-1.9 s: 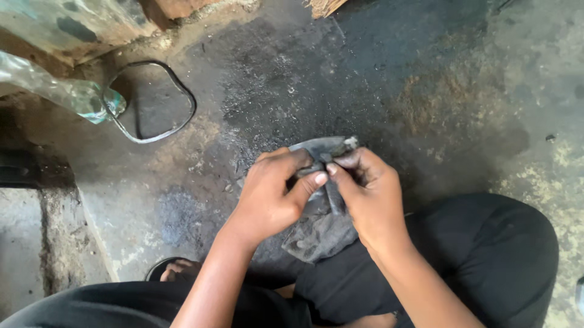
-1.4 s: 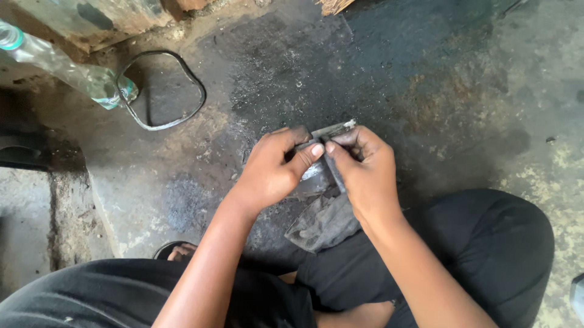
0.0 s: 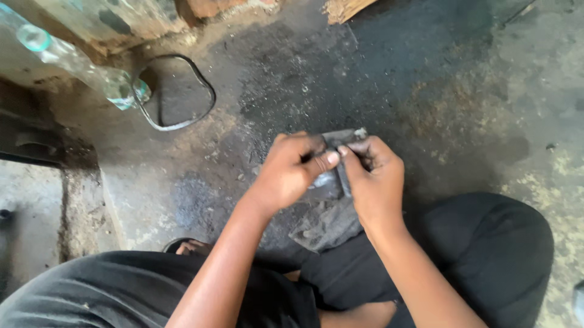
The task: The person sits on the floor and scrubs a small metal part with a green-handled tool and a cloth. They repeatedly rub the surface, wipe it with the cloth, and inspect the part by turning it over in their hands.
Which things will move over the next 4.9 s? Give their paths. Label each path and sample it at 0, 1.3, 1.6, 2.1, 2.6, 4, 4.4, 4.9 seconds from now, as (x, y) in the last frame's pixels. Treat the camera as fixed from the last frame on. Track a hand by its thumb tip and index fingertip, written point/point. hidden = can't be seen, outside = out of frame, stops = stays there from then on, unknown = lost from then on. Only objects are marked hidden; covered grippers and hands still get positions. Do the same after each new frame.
grey metal engine cover: (326, 167) (317, 161) (316, 162) (319, 161) (315, 162) (322, 162) (318, 164) (317, 167)
folded dark sandpaper strip: (343, 176) (360, 148) (332, 147) (341, 144) (331, 152) (354, 131) (332, 150) (337, 145)
left hand: (339, 157)/(323, 158) (305, 150)/(298, 160) (313, 154)/(304, 163) (313, 156)/(305, 162) (316, 153)/(306, 161) (321, 159)/(308, 165) (328, 158)/(308, 165) (321, 157)/(309, 162)
right hand: (344, 143)/(346, 150) (359, 144)/(357, 142) (324, 157)/(328, 148) (336, 148)/(342, 149) (326, 157)/(333, 159) (340, 138)/(347, 148) (337, 149)/(342, 157) (333, 147)/(339, 157)

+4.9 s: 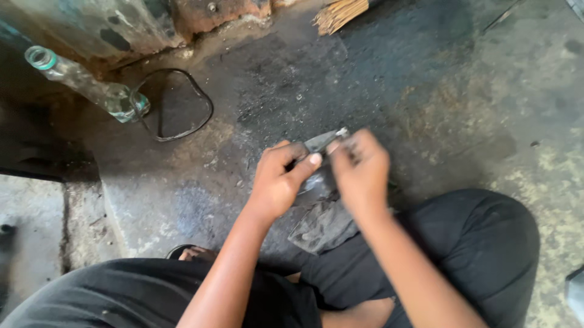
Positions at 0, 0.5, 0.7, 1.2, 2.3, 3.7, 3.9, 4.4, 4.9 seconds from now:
grey metal engine cover: (316, 168) (320, 164) (319, 165) (317, 168) (314, 161) (280, 143) (282, 146) (276, 150) (289, 157)
folded dark sandpaper strip: (334, 146) (356, 133) (394, 131) (397, 135) (380, 137) (334, 176) (334, 176) (334, 176) (356, 139)
green-handled scraper blade: (388, 165) (388, 165) (388, 165) (388, 165) (388, 165) (371, 150) (355, 148) (365, 152) (365, 152)
left hand: (319, 158)/(308, 164) (315, 158)/(304, 168) (311, 159)/(301, 165) (313, 159)/(295, 166) (302, 147)/(302, 153) (254, 129)/(255, 126) (255, 128)/(253, 132) (233, 118)/(240, 144) (244, 121)/(247, 152)
right hand: (331, 149)/(337, 158) (347, 132)/(355, 142) (394, 124)/(396, 126) (403, 129)/(399, 117) (381, 132)/(377, 121) (363, 157)/(365, 153) (343, 155)/(343, 150) (334, 186)/(327, 162) (351, 147)/(352, 136)

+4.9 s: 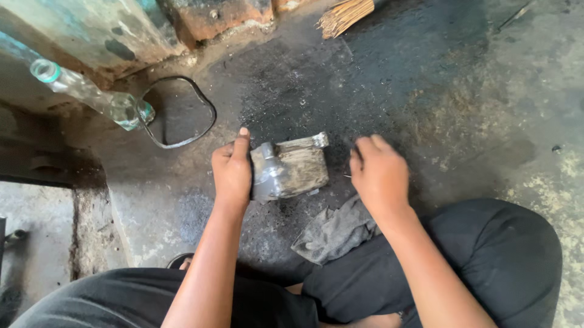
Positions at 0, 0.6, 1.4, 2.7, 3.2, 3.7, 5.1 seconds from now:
grey metal engine cover: (288, 169) (291, 165) (299, 171) (302, 168) (306, 167) (309, 167) (304, 163)
folded dark sandpaper strip: (356, 153) (304, 162) (321, 155) (329, 163) (337, 156) (336, 149) (343, 162)
left hand: (243, 131)/(246, 162) (248, 130)/(257, 164) (253, 136)/(260, 170) (255, 143)/(266, 166) (255, 144)/(265, 169) (257, 146)/(267, 169) (255, 132)/(264, 156)
right hand: (353, 159)/(354, 148) (312, 188)/(302, 178) (323, 171)/(318, 168) (340, 179)/(334, 172) (349, 169)/(344, 166) (347, 157)/(345, 154) (348, 165)/(349, 160)

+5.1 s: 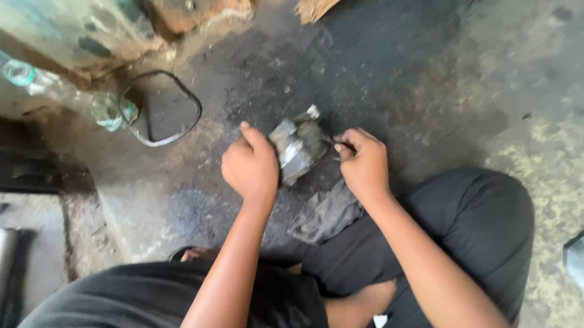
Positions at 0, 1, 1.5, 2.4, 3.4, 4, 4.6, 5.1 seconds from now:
folded dark sandpaper strip: (336, 142) (347, 127) (354, 117) stops
green-handled scraper blade: hidden (361, 130) (320, 158) (312, 143) (334, 131) (358, 126) (324, 154) (327, 155)
left hand: (248, 121)/(259, 145) (279, 131)/(270, 156) (279, 137)/(285, 152) (287, 138)/(290, 151) (300, 151)/(298, 161) (285, 142)/(281, 157) (286, 137)/(283, 147) (285, 138)/(284, 146)
right hand: (341, 146)/(341, 141) (365, 131)/(367, 123) (309, 157)/(326, 156) (306, 140)/(320, 143) (326, 126)/(338, 135) (363, 128)/(371, 135) (319, 157)/(324, 160) (326, 156)/(336, 164)

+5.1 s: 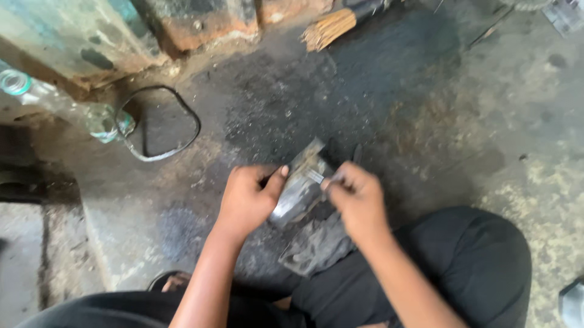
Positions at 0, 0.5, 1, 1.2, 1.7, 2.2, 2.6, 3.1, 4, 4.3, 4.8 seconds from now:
green-handled scraper blade: (328, 183) (334, 180) (335, 176) (341, 170) (347, 159) (338, 166) (327, 180) (333, 169) (304, 204) (315, 202) (329, 176)
left hand: (286, 166)/(284, 173) (289, 169)/(283, 182) (291, 168)/(283, 183) (289, 172)/(286, 181) (291, 169)/(284, 182) (292, 172)/(286, 185) (279, 171)/(289, 166) (275, 170)/(290, 171) (263, 145)/(298, 156) (265, 147)/(303, 143) (303, 180)/(312, 139)
right hand: (326, 184)/(336, 193) (329, 181)/(338, 188) (332, 177)/(344, 187) (339, 171)/(349, 182) (346, 160)/(354, 169) (335, 165)/(344, 173) (324, 184)/(329, 186) (329, 171)/(337, 177) (305, 207)/(316, 216) (316, 199)/(327, 207) (326, 173)/(340, 182)

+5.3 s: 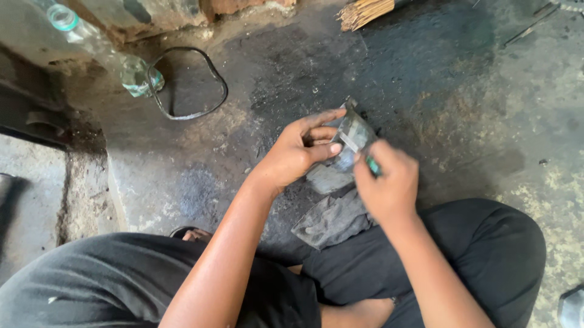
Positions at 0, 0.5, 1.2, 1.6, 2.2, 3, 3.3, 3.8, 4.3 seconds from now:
green-handled scraper blade: (363, 156) (359, 156) (340, 157) (344, 155) (356, 148) (339, 156) (343, 154) (343, 153) (350, 147)
left hand: (337, 152)/(344, 113) (323, 160)/(336, 120) (318, 131)/(313, 152) (312, 122)/(301, 155) (315, 120)/(307, 153) (314, 124)/(306, 158) (313, 120)/(310, 153) (310, 117)/(310, 151) (309, 120)/(314, 150)
right hand: (359, 154)/(372, 160) (357, 157)/(365, 159) (338, 162)/(345, 161) (341, 155)/(349, 158) (351, 147)/(363, 155) (340, 159)/(350, 167) (345, 155)/(355, 167) (344, 157)/(355, 166) (350, 151)/(357, 158)

